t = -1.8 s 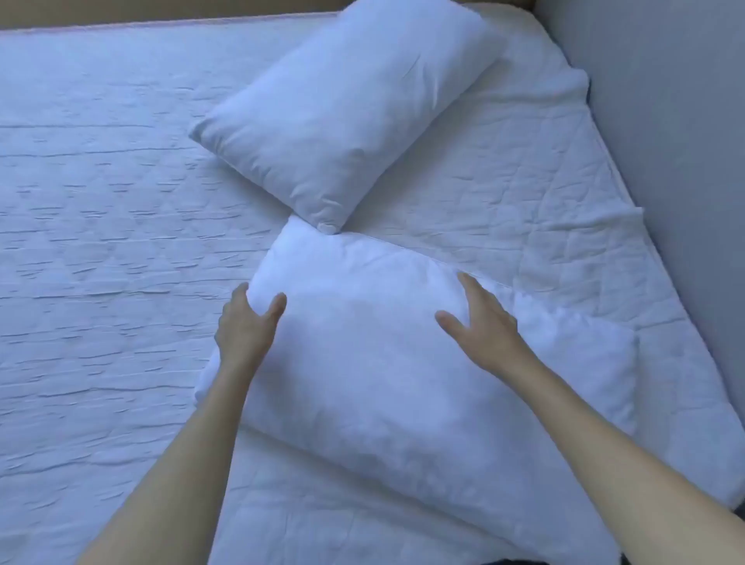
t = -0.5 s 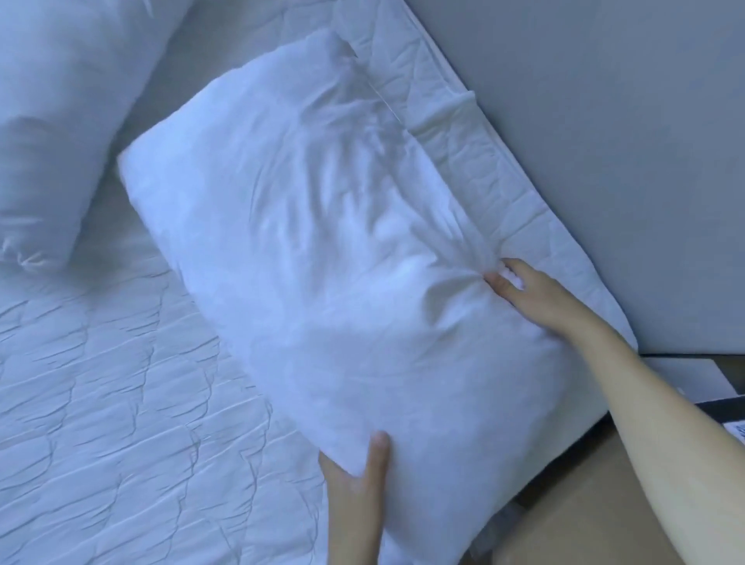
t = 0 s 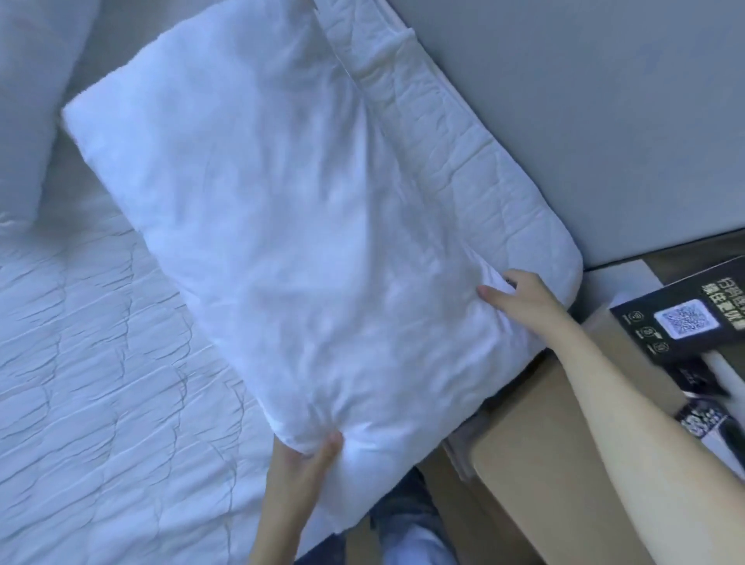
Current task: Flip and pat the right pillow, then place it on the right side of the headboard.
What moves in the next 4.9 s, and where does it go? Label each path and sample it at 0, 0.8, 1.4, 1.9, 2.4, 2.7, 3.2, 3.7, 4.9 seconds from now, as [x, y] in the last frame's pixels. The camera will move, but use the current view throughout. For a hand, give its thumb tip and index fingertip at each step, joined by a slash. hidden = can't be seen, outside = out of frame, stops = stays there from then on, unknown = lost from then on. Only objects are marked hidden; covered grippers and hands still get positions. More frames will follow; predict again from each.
white pillow: [297, 245] [347, 258] [349, 241] [342, 253] [331, 255] [350, 256] [348, 262] [479, 177] [500, 214]
left hand: [345, 427]/[324, 403] [391, 307]/[371, 250] [416, 258]/[407, 208] [414, 259]/[406, 208] [401, 263]/[403, 219] [244, 312]/[248, 297] [201, 170]/[220, 188] outside outside
right hand: [474, 288]/[485, 296] [477, 308]/[502, 272] [451, 279]/[476, 253] [452, 276]/[475, 251] [393, 306]/[372, 300] [335, 397]/[287, 396] [367, 356]/[372, 366] outside outside

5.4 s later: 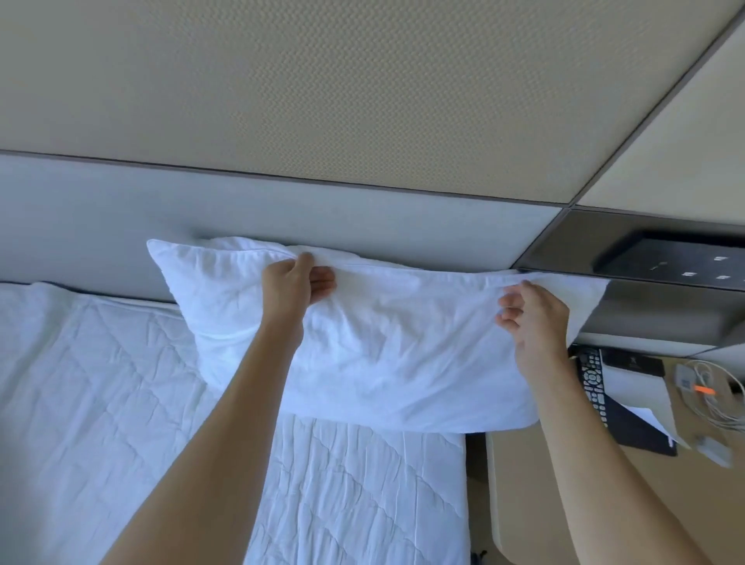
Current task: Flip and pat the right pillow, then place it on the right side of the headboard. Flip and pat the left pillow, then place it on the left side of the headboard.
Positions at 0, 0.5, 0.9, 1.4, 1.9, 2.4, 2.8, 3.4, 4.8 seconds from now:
white pillow: [378, 340] [326, 310] stops
left hand: [309, 261]/[327, 271] [22, 491]/[49, 480] outside outside outside outside outside outside [103, 389]/[114, 385]
right hand: [517, 287]/[506, 293] [222, 360]/[209, 366] outside outside outside outside outside outside outside

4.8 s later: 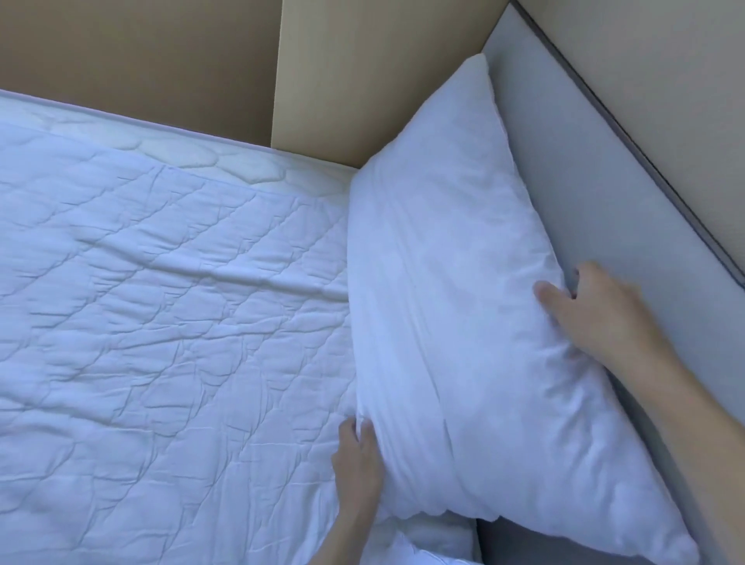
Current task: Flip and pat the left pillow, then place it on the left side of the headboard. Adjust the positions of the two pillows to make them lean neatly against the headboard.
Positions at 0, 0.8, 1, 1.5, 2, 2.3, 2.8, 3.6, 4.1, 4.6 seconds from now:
white pillow: [421, 556] [421, 556] [421, 556] [421, 556] [421, 556] [421, 556] [421, 556] outside outside outside
white pillow: [477, 332] [477, 302] [483, 298] [478, 277] [469, 290] [466, 287] [453, 285] [453, 303] stops
left hand: [364, 422]/[364, 421] [380, 419]/[386, 418] [385, 461]/[388, 473] [375, 461]/[381, 474] [370, 478]/[374, 501] [366, 489]/[371, 505] [370, 488]/[373, 495] [380, 540]/[417, 551] [368, 529]/[377, 548] [352, 536]/[364, 546]
right hand: [537, 282]/[573, 288] [524, 234]/[533, 226] [552, 265]/[581, 284] [644, 442]/[704, 493] [720, 454]/outside [742, 454]/outside [732, 459]/[743, 467] outside outside outside

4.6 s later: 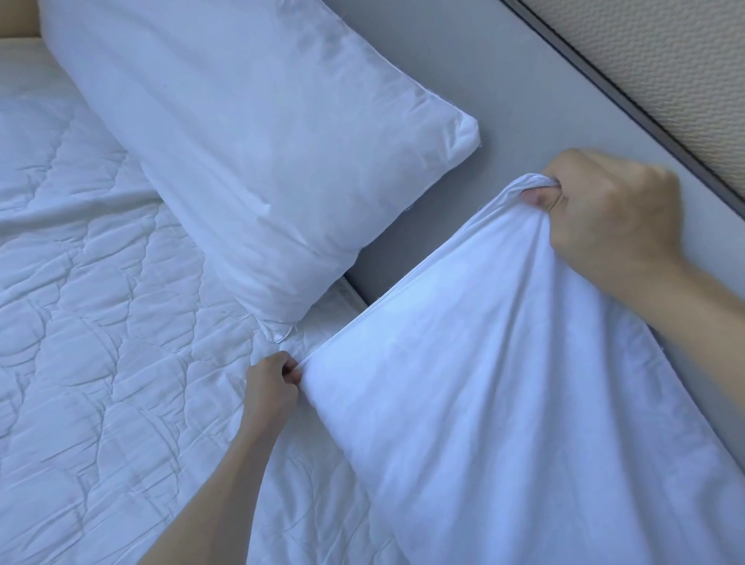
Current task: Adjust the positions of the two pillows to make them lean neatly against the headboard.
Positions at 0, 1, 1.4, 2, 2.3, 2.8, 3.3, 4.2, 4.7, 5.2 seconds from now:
white pillow: [536, 425] [595, 507] [603, 527] outside outside outside outside outside outside outside
left hand: [280, 386]/[294, 384] [308, 374]/[298, 336] [653, 440]/[705, 401] [629, 357]/[646, 365] [603, 360]/[625, 372] outside outside outside outside outside
right hand: [535, 172]/[568, 192] [662, 226]/[628, 229] [743, 552]/outside outside outside outside outside outside outside outside

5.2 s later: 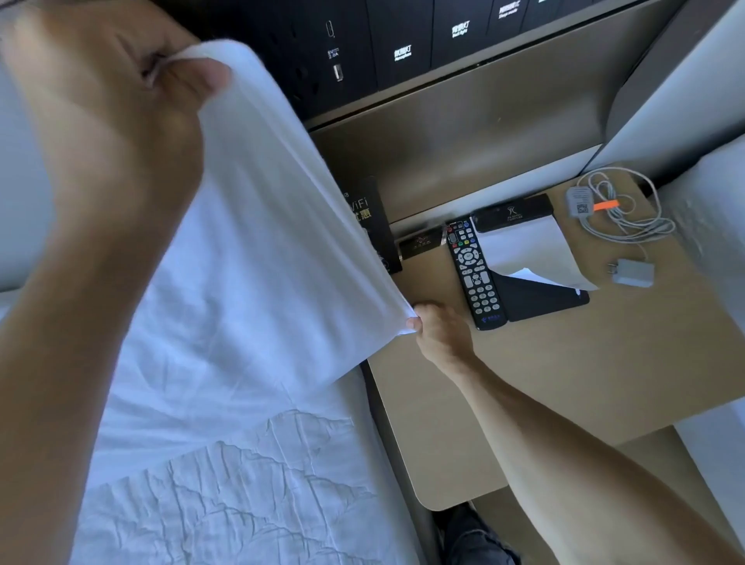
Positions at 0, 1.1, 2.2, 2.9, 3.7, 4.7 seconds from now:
white pillow: [209, 315] [110, 357] [13, 404] outside outside outside
left hand: [232, 34]/[217, 72] [82, 194]/[72, 213] outside outside outside outside
right hand: [415, 319]/[418, 329] [317, 88]/[338, 119] [179, 171]/[163, 160] [154, 192]/[153, 202] outside outside

